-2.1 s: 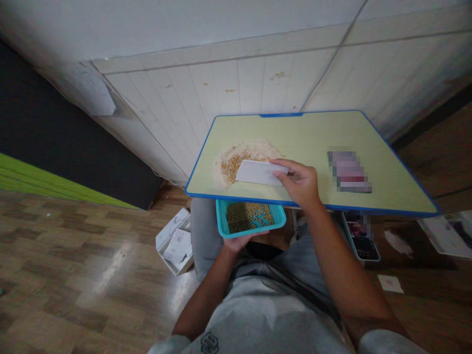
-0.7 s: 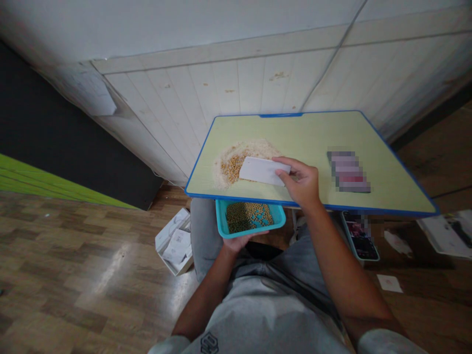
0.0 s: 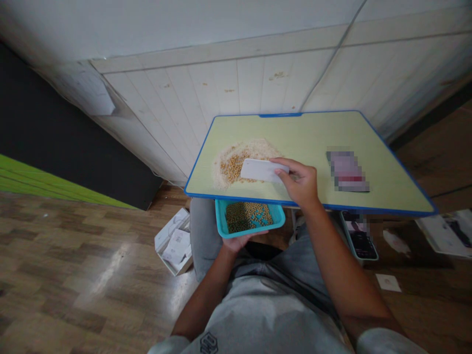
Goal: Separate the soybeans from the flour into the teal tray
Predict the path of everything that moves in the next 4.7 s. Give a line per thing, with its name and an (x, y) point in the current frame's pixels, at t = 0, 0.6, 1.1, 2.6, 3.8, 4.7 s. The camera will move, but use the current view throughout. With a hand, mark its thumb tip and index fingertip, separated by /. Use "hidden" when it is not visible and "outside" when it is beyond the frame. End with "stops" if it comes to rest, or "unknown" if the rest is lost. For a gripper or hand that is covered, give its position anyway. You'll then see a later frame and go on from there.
white plastic scraper card: (264, 171) (263, 174) (262, 178) (261, 184) stops
right hand: (276, 170)/(269, 162) (274, 172)/(268, 165) (272, 175)/(266, 167) (271, 179)/(263, 171) stops

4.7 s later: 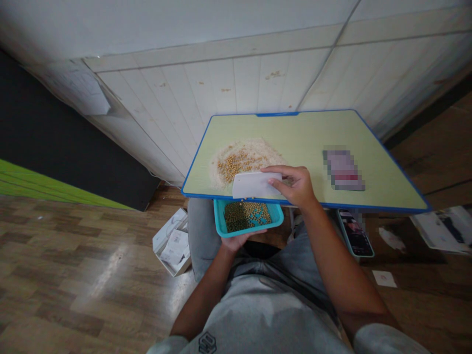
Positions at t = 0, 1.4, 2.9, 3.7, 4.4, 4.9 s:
white plastic scraper card: (257, 186) (261, 171) (259, 182) (257, 183) (249, 180) (249, 183)
right hand: (267, 180)/(260, 173) (272, 170)/(266, 161) (268, 178)/(262, 170) (267, 179)/(262, 170) (260, 177)/(252, 169) (260, 179)/(253, 172)

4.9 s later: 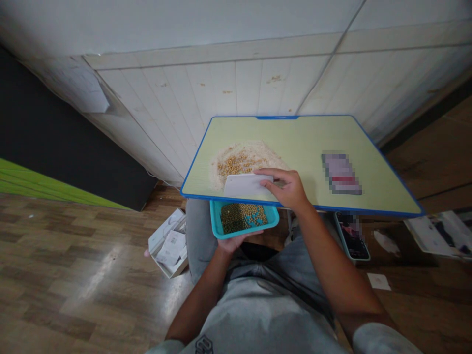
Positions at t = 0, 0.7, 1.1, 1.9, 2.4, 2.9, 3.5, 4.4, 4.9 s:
white plastic scraper card: (249, 185) (264, 165) (260, 174) (270, 167) (269, 162) (252, 165) (249, 174) (252, 177) (246, 182)
right hand: (260, 182)/(253, 174) (276, 171)/(274, 157) (272, 177)/(268, 163) (282, 172)/(278, 157) (281, 168)/(277, 155) (267, 171)/(256, 162) (266, 174)/(253, 176) (265, 176)/(258, 175) (260, 181)/(253, 179)

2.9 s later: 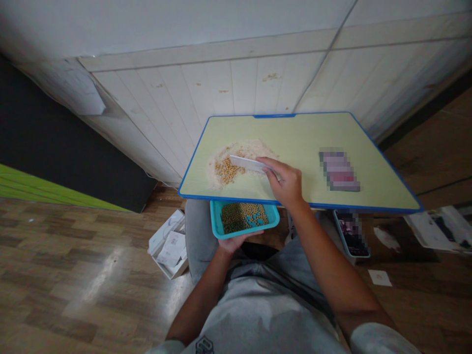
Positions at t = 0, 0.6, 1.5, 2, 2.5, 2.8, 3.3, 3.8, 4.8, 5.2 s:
white plastic scraper card: (249, 164) (247, 174) (249, 177) (244, 182) (247, 182) (255, 170) (254, 172) (254, 163) (254, 171) (254, 174)
right hand: (265, 170)/(253, 161) (264, 173)/(250, 175) (263, 175)/(256, 174) (257, 180)/(251, 179) (259, 179)/(256, 176) (267, 171)/(263, 165) (265, 172)/(263, 167) (265, 163)/(265, 158) (264, 170)/(264, 164) (263, 172)/(263, 166)

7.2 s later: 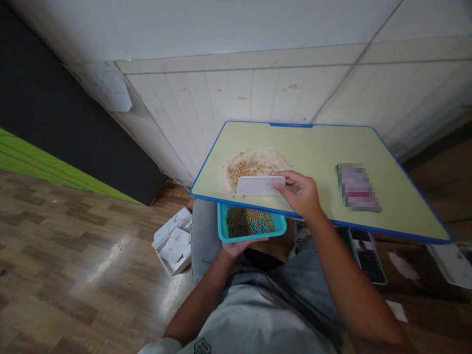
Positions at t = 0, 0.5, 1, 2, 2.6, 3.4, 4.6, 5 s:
white plastic scraper card: (260, 186) (261, 186) (259, 187) (253, 188) (262, 180) (269, 176) (263, 180) (260, 185)
right hand: (272, 184)/(270, 179) (273, 183)/(271, 180) (272, 185)/(270, 181) (265, 186)/(261, 182) (273, 181)/(274, 174) (280, 176)/(281, 169) (274, 180)/(274, 174) (272, 183)/(270, 178)

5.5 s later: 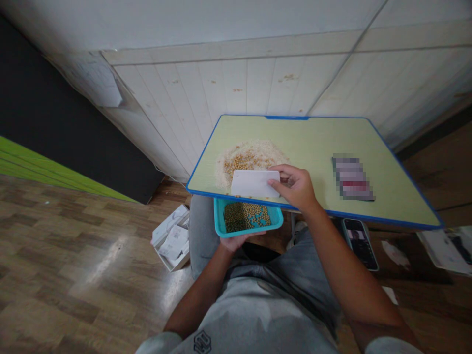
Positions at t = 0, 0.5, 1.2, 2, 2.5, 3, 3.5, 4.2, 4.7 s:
white plastic scraper card: (255, 184) (254, 187) (251, 179) (256, 175) (253, 179) (251, 183) (247, 180) (223, 181) (221, 186)
teal plastic tray: (248, 216) (248, 216) (245, 215) (246, 216) (246, 216) (245, 216) (243, 215) (233, 213) (233, 214)
left hand: (226, 210)/(243, 201) (225, 210)/(243, 202) (222, 211)/(241, 202) (224, 211)/(241, 203) (223, 210)/(241, 203) (223, 211)/(240, 203) (221, 211)/(239, 203) (213, 209)/(232, 199) (214, 208)/(230, 200)
right hand: (265, 182)/(265, 174) (264, 186)/(263, 178) (264, 179)/(263, 171) (268, 175)/(265, 169) (265, 178)/(263, 171) (263, 182)/(260, 175) (259, 179)/(257, 173) (234, 181)/(228, 177) (233, 184)/(225, 180)

